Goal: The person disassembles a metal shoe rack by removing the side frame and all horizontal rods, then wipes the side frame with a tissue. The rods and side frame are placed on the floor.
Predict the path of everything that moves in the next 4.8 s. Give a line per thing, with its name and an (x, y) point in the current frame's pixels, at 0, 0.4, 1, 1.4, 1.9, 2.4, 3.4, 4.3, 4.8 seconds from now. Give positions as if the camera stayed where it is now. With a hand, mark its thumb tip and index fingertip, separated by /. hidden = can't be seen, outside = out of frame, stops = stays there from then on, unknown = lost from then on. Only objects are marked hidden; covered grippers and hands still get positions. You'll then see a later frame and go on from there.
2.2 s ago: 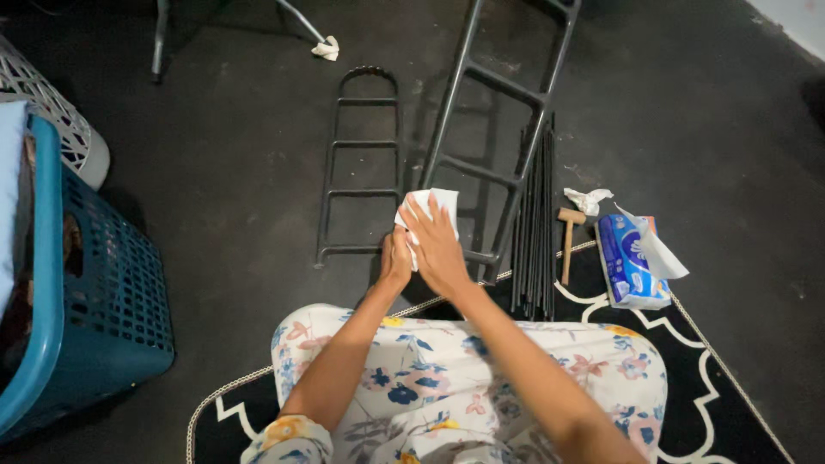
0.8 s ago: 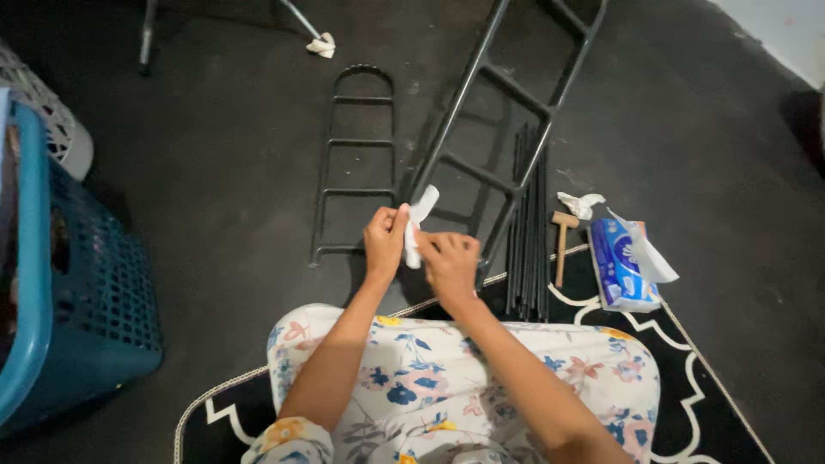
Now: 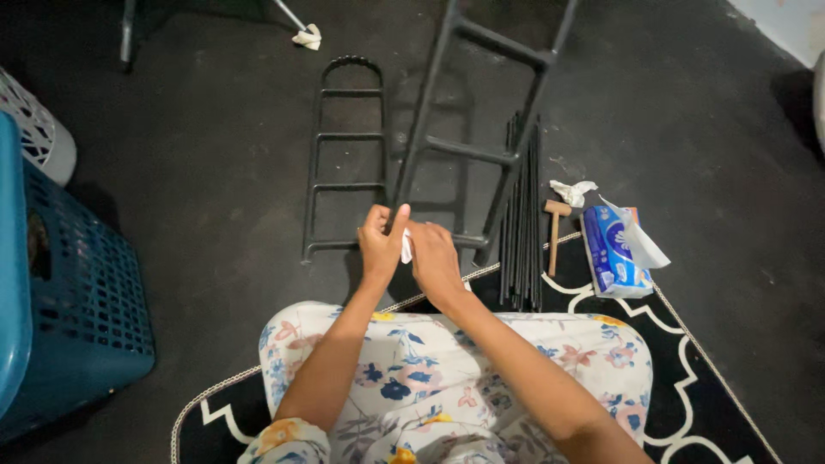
black ladder-shaped shoe rack side frame: (500, 44) (474, 20) (485, 19) (423, 1) outside (506, 46) (477, 115) (471, 121) (482, 126)
white tissue: (406, 245) (449, 224) (462, 225) (509, 213) (479, 185) (519, 170) (458, 180) (430, 197) (493, 184)
left hand: (406, 208)/(398, 225) (393, 202)/(386, 219) (391, 203)/(382, 221) (377, 201)/(375, 218) (376, 202)/(374, 216) (413, 183)/(408, 173) (420, 146)/(418, 127) (415, 152)/(411, 132) (423, 154)/(418, 132)
right hand: (410, 245)/(405, 226) (475, 236)/(454, 220) (485, 238)/(476, 226) (508, 236)/(510, 242) (482, 198)/(484, 198) (516, 181)/(521, 175) (429, 214)/(433, 194) (440, 216)/(431, 204) (513, 213)/(502, 191)

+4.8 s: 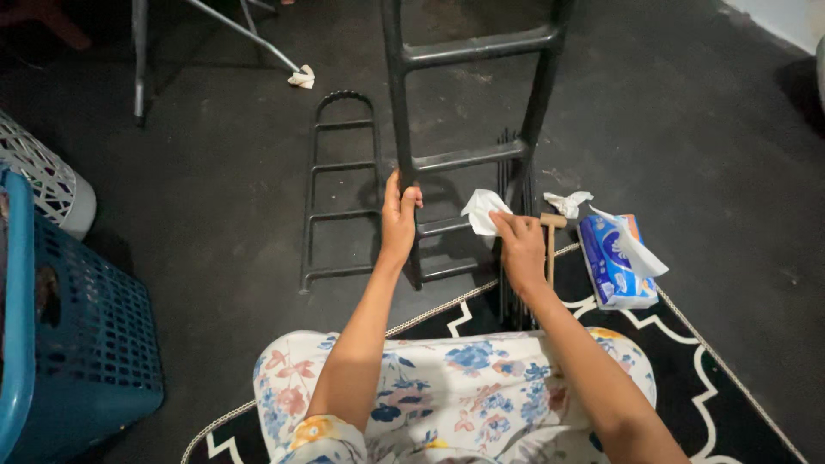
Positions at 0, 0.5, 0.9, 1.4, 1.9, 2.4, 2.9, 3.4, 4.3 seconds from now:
black ladder-shaped shoe rack side frame: (468, 157) (468, 165) (469, 164) (471, 160) (476, 173) (460, 185) (472, 174) (462, 187) (481, 187)
white tissue: (485, 211) (538, 140) (511, 219) (443, 158) (429, 181) (510, 170) (427, 183) (511, 169) (396, 178)
left hand: (413, 188)/(408, 168) (417, 191)/(415, 173) (416, 194)/(414, 176) (382, 195)/(413, 180) (412, 146)/(411, 127) (411, 150)/(412, 133) (408, 149)/(407, 137) (408, 152)/(410, 140) (400, 173)/(401, 157)
right hand: (507, 238)/(493, 218) (536, 157)/(554, 138) (512, 231)/(516, 227) (457, 179)/(462, 158) (440, 198)/(430, 180) (530, 185)/(518, 168) (431, 209)/(429, 188) (527, 192)/(518, 168) (418, 187)/(405, 167)

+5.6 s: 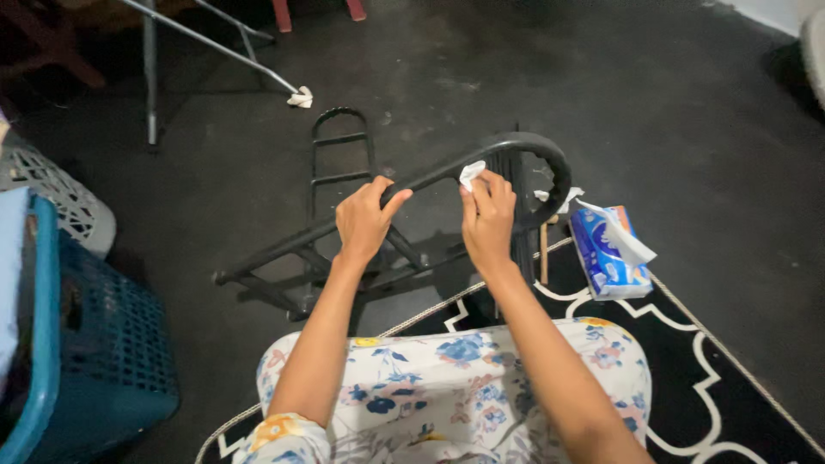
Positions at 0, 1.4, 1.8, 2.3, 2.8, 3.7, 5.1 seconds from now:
black ladder-shaped shoe rack side frame: (397, 242) (385, 251) (385, 252) (385, 257) (375, 249) (381, 253) (388, 205)
white tissue: (472, 174) hidden (492, 144) (451, 156) (511, 161) (489, 144) (468, 166)
left hand: (409, 192)/(388, 187) (424, 188)/(403, 172) (424, 189)/(406, 175) (422, 196)/(403, 183) (406, 193)/(386, 180) (420, 196)/(403, 185) (367, 106)/(351, 109)
right hand: (465, 190)/(468, 184) (470, 231)/(470, 207) (480, 190)/(483, 157) (470, 179)/(445, 155) (517, 171)/(515, 149) (493, 172)/(481, 145) (468, 158)/(460, 164)

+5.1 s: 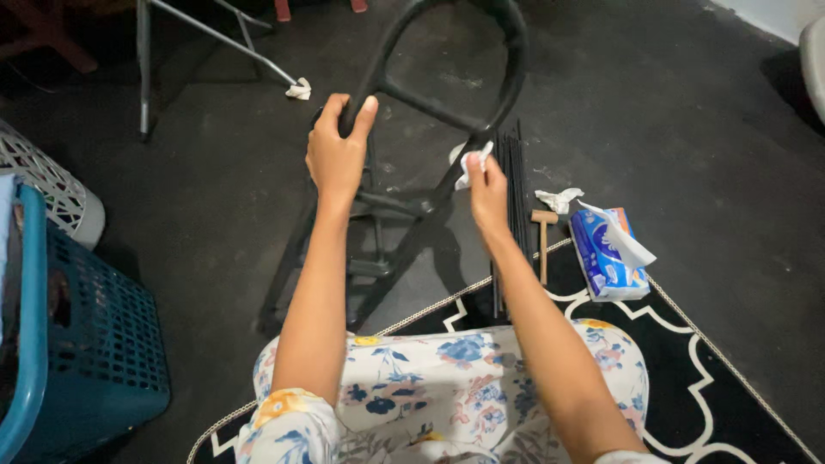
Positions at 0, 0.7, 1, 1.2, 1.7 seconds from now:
black ladder-shaped shoe rack side frame: (391, 204) (423, 177) stops
white tissue: (472, 165) (489, 164) (479, 213) (484, 187) (481, 142)
left hand: (371, 101)/(355, 104) (352, 114)/(357, 127) (349, 115)/(360, 124) (351, 115)/(362, 121) (369, 156)/(363, 137)
right hand: (472, 157)/(463, 162) (483, 165)/(487, 169) (474, 211)/(480, 216) (482, 185)/(484, 188) (469, 148)/(483, 140)

